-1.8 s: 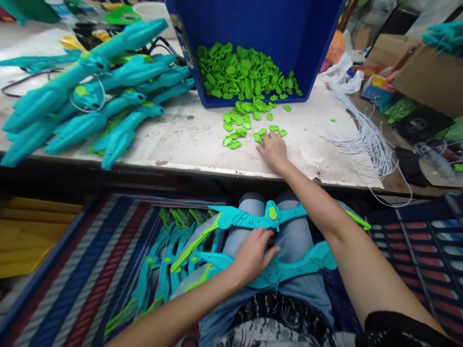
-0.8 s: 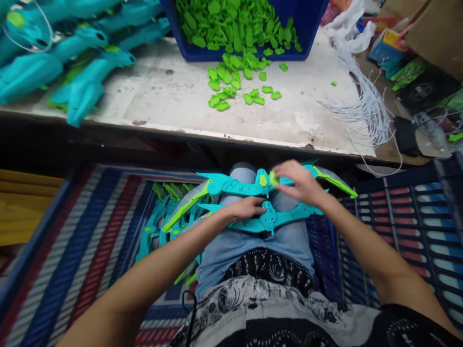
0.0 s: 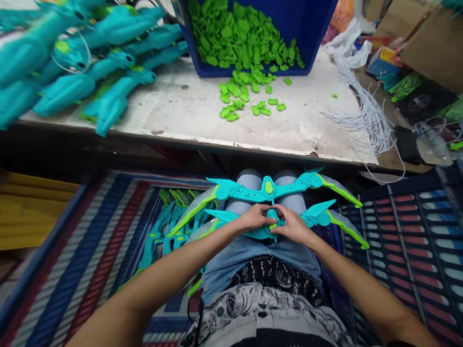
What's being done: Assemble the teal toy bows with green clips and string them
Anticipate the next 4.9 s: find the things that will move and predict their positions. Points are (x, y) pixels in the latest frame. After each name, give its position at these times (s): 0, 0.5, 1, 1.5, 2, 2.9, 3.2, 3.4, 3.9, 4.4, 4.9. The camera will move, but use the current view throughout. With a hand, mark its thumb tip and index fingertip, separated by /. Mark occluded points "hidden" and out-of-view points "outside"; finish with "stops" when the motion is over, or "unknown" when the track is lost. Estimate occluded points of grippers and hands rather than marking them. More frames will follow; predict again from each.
teal toy bow with green tips: (272, 222) (274, 225) (276, 230) (273, 226) (272, 224) (272, 223) (270, 228) (261, 226) stops
small green clip: (273, 227) (273, 220) (275, 224) hidden hidden hidden hidden (264, 220) (264, 226) (266, 229) (268, 232)
small green clip: hidden hidden (245, 125) (270, 140) (278, 229) (273, 230) (274, 235) hidden hidden hidden hidden
white string: hidden hidden hidden hidden hidden hidden hidden hidden (353, 169) (384, 193) (374, 212)
left hand: (277, 221)/(275, 215) (274, 227)/(272, 210) (266, 242)/(274, 218) (273, 230)/(265, 231) (277, 220)/(272, 223) (277, 226)/(269, 223) (274, 233)/(272, 224) (256, 234)/(269, 225) (267, 229)/(275, 221) (349, 212)/(344, 220) (340, 264)/(341, 263)

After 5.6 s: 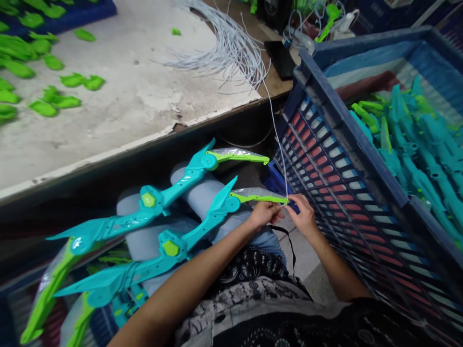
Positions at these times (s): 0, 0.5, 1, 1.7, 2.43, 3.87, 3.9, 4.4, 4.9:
teal toy bow with green tips: (149, 202) (149, 202) (149, 202) (149, 202) (145, 197) (124, 192) (124, 192) (120, 196) (148, 192)
white string: (281, 154) (234, 216) (153, 323) stops
white string: hidden hidden hidden (269, 112) (269, 119) (234, 152) (234, 152) (207, 159) (132, 233)
right hand: (286, 205)/(285, 197) (288, 206)/(292, 188) (243, 115)/(241, 110) (268, 149)/(273, 151) (265, 159)/(264, 162) (270, 55)/(280, 48) (271, 50)/(280, 46) (223, 149)/(221, 136) (244, 156)/(241, 145)

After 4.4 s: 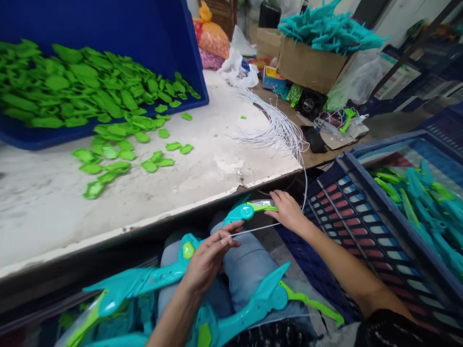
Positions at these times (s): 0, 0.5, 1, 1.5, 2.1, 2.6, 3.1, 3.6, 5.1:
teal toy bow with green tips: (189, 253) (204, 244) (200, 253) (189, 265) (188, 265) outside outside outside (153, 339)
white string: (271, 227) (188, 326) (247, 298) outside (129, 344) outside (134, 340) (152, 323) (174, 304)
left hand: (234, 238)/(232, 246) outside outside outside outside outside outside outside outside
right hand: (268, 207)/(267, 194) (281, 212)/(278, 201) (179, 274)/(154, 264) (187, 270)/(177, 259) (186, 271)/(174, 263) (50, 338)/(35, 329) outside unknown

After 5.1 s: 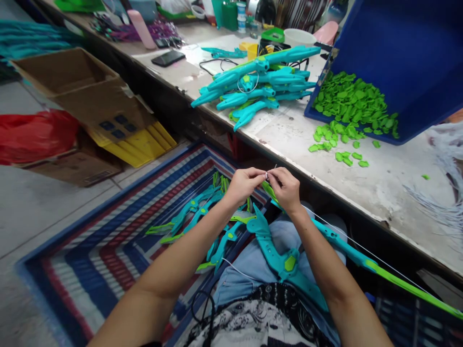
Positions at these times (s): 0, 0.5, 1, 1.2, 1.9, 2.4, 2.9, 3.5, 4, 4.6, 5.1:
teal toy bow with green tips: (290, 265) (290, 265) (290, 265) (290, 265) (291, 282) (290, 287) (285, 287) (286, 285) (287, 286) (287, 286) (283, 291)
white string: (241, 272) (241, 272) (241, 272) (241, 272) (234, 279) (236, 319) (242, 306) (245, 303) (246, 303) (248, 301) (251, 300)
white string: (347, 237) (349, 243) (340, 253) (337, 260) (366, 340) stops
left hand: (269, 176)/(269, 176) (268, 178)/(270, 178) (266, 188)/(267, 190) (230, 207)/(233, 205) (220, 249)/(218, 255) (181, 246)/(187, 245) (193, 223)/(199, 226) (195, 220)/(203, 223) (198, 218)/(205, 221) (199, 216)/(205, 219) (205, 216)/(204, 213)
right hand: (270, 174)/(266, 176) (274, 176)/(270, 179) (272, 183)/(269, 187) (266, 190)/(265, 194) (233, 219)/(226, 212) (222, 237)/(214, 218) (221, 239)/(215, 221) (224, 237)/(219, 218) stops

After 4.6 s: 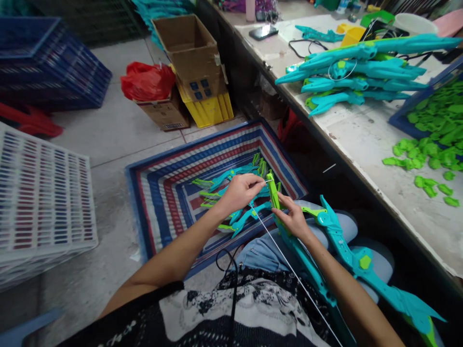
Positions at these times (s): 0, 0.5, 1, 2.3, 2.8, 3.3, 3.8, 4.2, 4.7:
teal toy bow with green tips: (318, 280) (319, 281) (315, 285) (320, 288) (325, 294) (328, 291) (324, 296) (326, 293) (317, 286)
white string: (294, 272) (297, 272) (288, 263) (305, 271) (310, 273) (317, 276) (303, 272) (309, 289) (302, 297)
white string: outside outside outside outside outside outside outside outside (349, 262)
left hand: (265, 183)/(267, 188) (269, 184)/(268, 182) (276, 181)/(278, 177) (280, 172)/(277, 174) (289, 178)/(282, 181) (290, 180)/(287, 179) (286, 188)/(282, 192) (272, 193)/(272, 191) (309, 266)/(317, 267)
right hand: (273, 209)/(272, 192) (272, 209)/(272, 192) (287, 187)/(285, 178) (284, 184)/(279, 187) (287, 179)/(285, 171) (289, 180)/(283, 181) (287, 189)/(283, 193) (298, 200)/(295, 199) (354, 256)/(355, 240)

